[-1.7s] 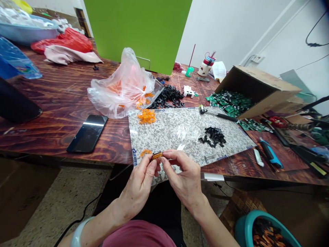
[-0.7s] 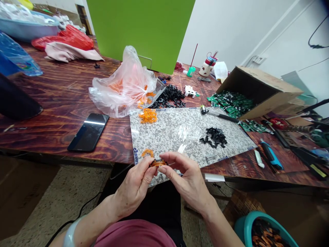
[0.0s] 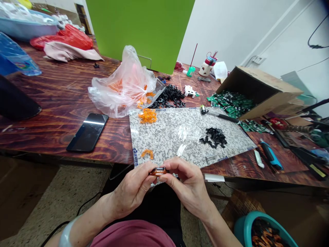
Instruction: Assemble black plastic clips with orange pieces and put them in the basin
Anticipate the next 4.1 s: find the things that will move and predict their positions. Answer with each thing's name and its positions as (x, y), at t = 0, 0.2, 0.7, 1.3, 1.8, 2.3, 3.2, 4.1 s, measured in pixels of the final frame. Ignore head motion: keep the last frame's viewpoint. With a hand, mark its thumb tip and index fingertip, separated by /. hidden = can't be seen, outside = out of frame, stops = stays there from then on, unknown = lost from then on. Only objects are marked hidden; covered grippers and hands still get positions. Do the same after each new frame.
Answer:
black and orange clip assembly: (159, 172) (160, 171) (160, 175) (160, 177) (164, 189) (160, 200) (170, 207) (173, 208)
left hand: (153, 177)/(160, 179) (154, 178)/(159, 182) (154, 182)/(158, 185) (154, 181)/(160, 185) (156, 194)/(161, 201) (153, 203)/(153, 215) (163, 210)/(163, 221) (166, 216)/(163, 220)
right hand: (161, 176)/(161, 173) (161, 176)/(161, 173) (161, 181)/(160, 175) (162, 183)/(161, 181) (167, 196)/(166, 196) (160, 212)/(162, 208) (171, 219)/(174, 212) (178, 217)/(176, 206)

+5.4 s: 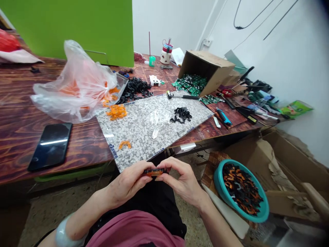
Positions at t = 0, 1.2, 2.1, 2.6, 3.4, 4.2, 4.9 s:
black and orange clip assembly: (156, 172) (154, 163) (145, 165) (143, 163) (141, 166) (155, 172) (159, 175)
small mallet with black handle: (181, 96) (181, 96) (173, 126) (163, 160) (161, 164) (202, 110) (203, 115)
left hand: (147, 175)/(154, 174) (153, 166)/(155, 172) (143, 168)/(149, 175) (143, 167)/(150, 173) (143, 167)/(150, 173) (152, 179)/(158, 172) (156, 182)/(161, 182)
right hand: (159, 176)/(157, 170) (184, 100)/(183, 98) (177, 131)/(177, 135) (168, 162)/(165, 163) (168, 167)/(162, 167) (202, 111)/(201, 110) (160, 179)/(155, 166)

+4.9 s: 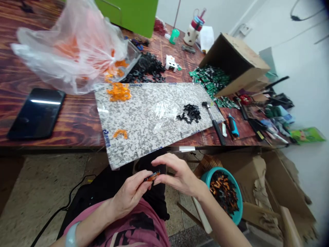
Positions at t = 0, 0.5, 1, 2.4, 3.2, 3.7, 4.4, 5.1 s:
black and orange clip assembly: (153, 177) (183, 174) (228, 182) hidden hidden hidden hidden hidden
black plastic clip: hidden hidden hidden (150, 140) (141, 139) (142, 133) (145, 136) (144, 137)
left hand: (148, 181)/(153, 182) (165, 188)/(168, 172) (151, 184)/(154, 178) (154, 142)/(159, 153) (138, 135)/(143, 134) (140, 135)/(146, 130) (144, 139)/(152, 137) (142, 139)/(150, 139)
right hand: (153, 184)/(151, 167) (188, 175)/(185, 174) (231, 175)/(234, 173) (154, 145)/(150, 140) (155, 119)/(155, 121) (146, 142)/(142, 141) (147, 146)/(142, 149) (146, 149)/(141, 151)

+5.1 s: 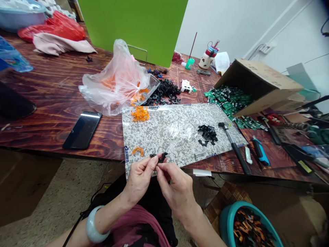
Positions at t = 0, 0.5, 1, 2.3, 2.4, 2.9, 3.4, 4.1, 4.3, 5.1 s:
black plastic clip: (159, 157) (158, 157) (159, 163) (160, 170) (160, 170) (159, 168) (162, 155) (163, 180) (151, 160) (142, 147)
curved orange plastic piece: (138, 150) (138, 150) (138, 150) (138, 150) (138, 150) (138, 150) (138, 150) (138, 150) (138, 150) (153, 159)
left hand: (158, 159)/(165, 159) (156, 158)/(162, 161) (156, 166)/(158, 176) (158, 168)/(163, 174) (158, 168)/(162, 175) (161, 168)/(160, 178) (160, 161)/(166, 164) (161, 181)/(160, 198) (149, 163)/(151, 174) (136, 145)/(143, 153)
right hand: (161, 170)/(156, 171) (160, 167)/(159, 166) (161, 168)/(164, 164) (164, 177)/(164, 170) (164, 177)/(163, 170) (163, 173)/(163, 174) (166, 164)/(163, 165) (167, 178)/(167, 187) (157, 158)/(153, 162) (154, 160)/(157, 157)

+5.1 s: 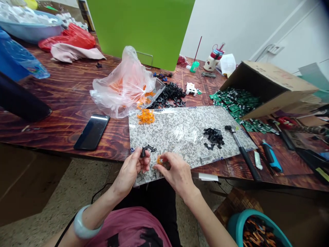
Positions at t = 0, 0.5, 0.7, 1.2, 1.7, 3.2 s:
black plastic clip: (149, 149) (155, 155) (154, 156) (149, 150) (156, 154) (158, 168)
curved orange plastic piece: (159, 161) (160, 162) (160, 163) (161, 157) (156, 158) (155, 170)
left hand: (143, 147)/(150, 155) (155, 158)/(156, 168) (153, 159)/(154, 169) (147, 154)/(150, 160) (156, 163)/(156, 170) (153, 174)/(155, 183)
right hand: (160, 162)/(162, 159) (159, 158)/(157, 159) (160, 157)/(158, 159) (165, 156)/(164, 156) (164, 160)/(161, 157) (161, 172)/(158, 171)

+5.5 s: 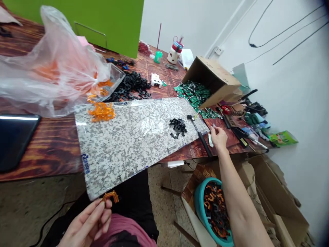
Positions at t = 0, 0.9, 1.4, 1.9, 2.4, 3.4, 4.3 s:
small mallet with black handle: (199, 132) (138, 204) (144, 223) (136, 205) (202, 135) (207, 137) (207, 137)
black plastic clip: (110, 198) (113, 193) (110, 195) (112, 196) (124, 198) (137, 188) (145, 192)
curved orange plastic piece: (111, 196) (113, 190) (110, 192) (111, 191) (124, 202) (137, 191) (145, 195)
left hand: (108, 205)/(110, 202) (109, 198)/(117, 200) (108, 199)/(117, 198) (108, 198)/(117, 199) (122, 207)/(130, 203) (131, 198)/(140, 190) (141, 199)/(148, 191)
right hand: (211, 127)/(213, 128) (151, 203)/(144, 203) (147, 216)/(138, 213) (150, 206)/(143, 209) (201, 135)/(202, 136) (147, 186)/(141, 175) (149, 197)/(147, 190)

